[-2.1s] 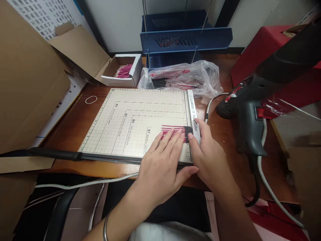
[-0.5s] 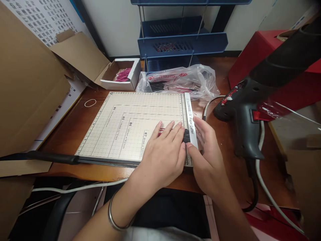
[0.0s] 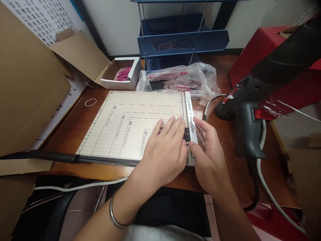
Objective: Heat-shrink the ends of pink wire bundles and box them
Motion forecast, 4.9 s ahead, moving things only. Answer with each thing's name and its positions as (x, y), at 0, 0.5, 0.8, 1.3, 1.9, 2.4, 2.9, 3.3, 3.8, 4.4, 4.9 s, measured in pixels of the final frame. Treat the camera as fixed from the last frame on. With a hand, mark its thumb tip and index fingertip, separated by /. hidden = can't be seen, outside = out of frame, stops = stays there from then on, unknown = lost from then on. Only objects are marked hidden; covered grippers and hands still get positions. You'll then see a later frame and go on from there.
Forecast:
left hand: (184, 138)/(186, 123) (183, 140)/(190, 129) (188, 147)/(189, 129) (188, 152)/(190, 127) (161, 147)/(159, 126) (159, 146)/(158, 125) (122, 136)/(124, 114) (130, 136)/(131, 115) (135, 137)/(132, 118) (135, 137)/(139, 119) (181, 146)/(174, 122)
right hand: (190, 140)/(194, 119) (192, 142)/(188, 124) (193, 142)/(192, 123) (163, 126)/(168, 104) (157, 137)/(158, 117) (157, 148)/(157, 122) (134, 171)/(135, 135) unknown

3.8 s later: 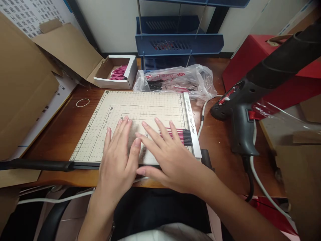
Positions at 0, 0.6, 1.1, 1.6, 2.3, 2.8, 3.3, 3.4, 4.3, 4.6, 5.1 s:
left hand: (137, 140)/(133, 120) (138, 141)/(140, 121) (184, 148)/(176, 123) (188, 150)/(182, 128) (184, 151)/(181, 128) unknown
right hand: (137, 173)/(136, 134) (141, 151)/(143, 124) (195, 131)/(188, 122) (191, 135)/(186, 124) (190, 139)/(188, 123) (190, 140)/(191, 123) (185, 142)/(191, 124) (185, 141)/(191, 123) (193, 147)/(191, 126) (195, 143)/(191, 125) (189, 130)/(184, 130)

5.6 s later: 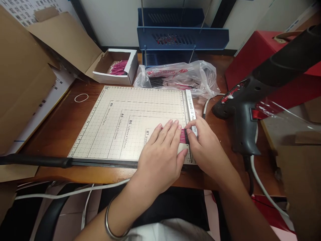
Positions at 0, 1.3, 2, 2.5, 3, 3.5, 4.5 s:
left hand: (187, 148)/(182, 127) (186, 149)/(182, 128) (188, 151)/(182, 128) (185, 150)/(182, 128) (185, 149)/(182, 128) (185, 149)/(182, 128) (180, 135)/(178, 140)
right hand: (190, 129)/(187, 131) (192, 132)/(192, 122) (192, 137)/(188, 126) (192, 148)/(191, 125) (190, 139)/(193, 125) (191, 135)/(191, 123) (189, 145)/(195, 122)

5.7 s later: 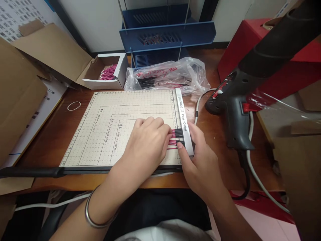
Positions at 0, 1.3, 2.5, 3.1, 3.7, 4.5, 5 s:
single pink wire with black sleeve: (172, 149) (172, 149) (172, 149) (172, 149) (172, 149) (172, 152) (170, 158)
left hand: (169, 132)/(167, 139) (169, 140)/(167, 146) (178, 151)/(180, 135) (178, 145)/(180, 128) (170, 128)/(174, 128) (173, 149)/(176, 152) (175, 160)/(179, 158)
right hand: (181, 143)/(186, 123) (183, 142)/(186, 124) (185, 143)/(185, 124) (183, 144)/(185, 125) (181, 142)/(184, 125) (186, 158)/(185, 144) (186, 161)/(184, 162)

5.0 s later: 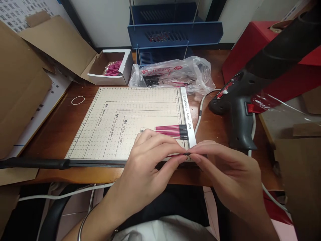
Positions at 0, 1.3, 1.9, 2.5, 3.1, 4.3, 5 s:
single pink wire with black sleeve: (177, 154) (174, 145) (171, 142) (173, 140) hidden hidden hidden
left hand: (182, 155)/(187, 154) (170, 145)/(171, 146) (161, 143)/(165, 141) (167, 139)/(167, 142) (165, 139)/(165, 117) (172, 140)/(174, 120) (175, 141)/(178, 121)
right hand: (192, 157)/(191, 157) (189, 147)/(186, 145) (187, 143)/(183, 138) (185, 140)/(190, 120) (185, 127)/(180, 124) (183, 124)/(182, 126) (183, 124)/(182, 128)

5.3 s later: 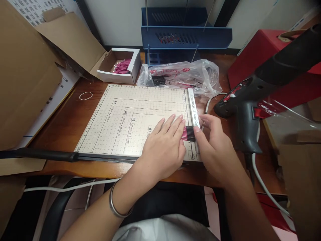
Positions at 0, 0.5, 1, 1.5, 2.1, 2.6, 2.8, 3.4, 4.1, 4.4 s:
bunch of pink wires with black sleeves: (182, 133) (182, 133) (184, 134) (183, 134) (178, 134) (173, 133) (171, 131) hidden hidden hidden
left hand: (182, 140)/(184, 122) (182, 139)/(185, 121) (186, 139)/(187, 121) (185, 139)/(184, 120) (188, 143)/(190, 119) (171, 146)/(172, 126) (169, 147)/(172, 126) (170, 147)/(173, 127) (170, 146)/(170, 131) (169, 145)/(170, 129)
right hand: (194, 127)/(196, 118) (194, 131)/(192, 120) (191, 128)/(189, 125) (190, 128)/(189, 122) (167, 119)/(173, 105) (171, 116)/(175, 105) (158, 121)/(164, 101) (147, 122)/(159, 100) (147, 123)/(151, 100) (149, 122)/(153, 101)

